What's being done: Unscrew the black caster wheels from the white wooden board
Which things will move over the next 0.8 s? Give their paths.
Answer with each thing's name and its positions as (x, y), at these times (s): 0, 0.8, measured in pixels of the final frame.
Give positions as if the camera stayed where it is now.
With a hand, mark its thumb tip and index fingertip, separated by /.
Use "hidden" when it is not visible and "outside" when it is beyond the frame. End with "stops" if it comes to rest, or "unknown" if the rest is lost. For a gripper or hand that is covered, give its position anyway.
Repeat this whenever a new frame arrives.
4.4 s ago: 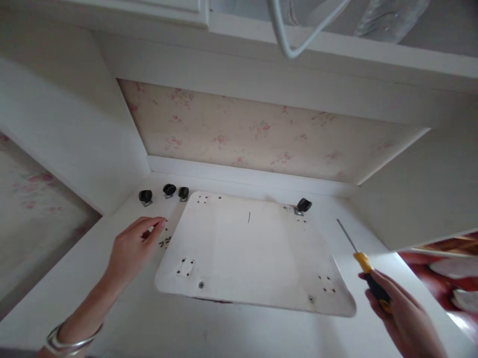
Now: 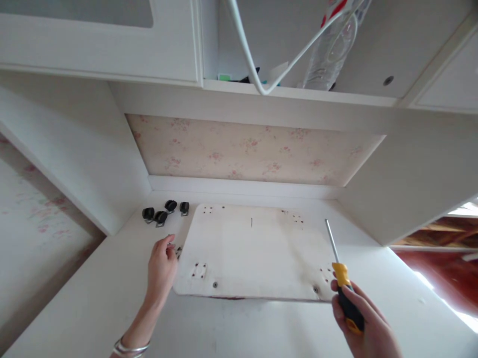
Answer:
yellow and black screwdriver: (342, 275) (328, 296)
white wooden board: (255, 248) (270, 247)
left hand: (171, 248)/(174, 237) (195, 250)/(198, 265)
right hand: (345, 290)/(342, 282) (307, 294)/(313, 297)

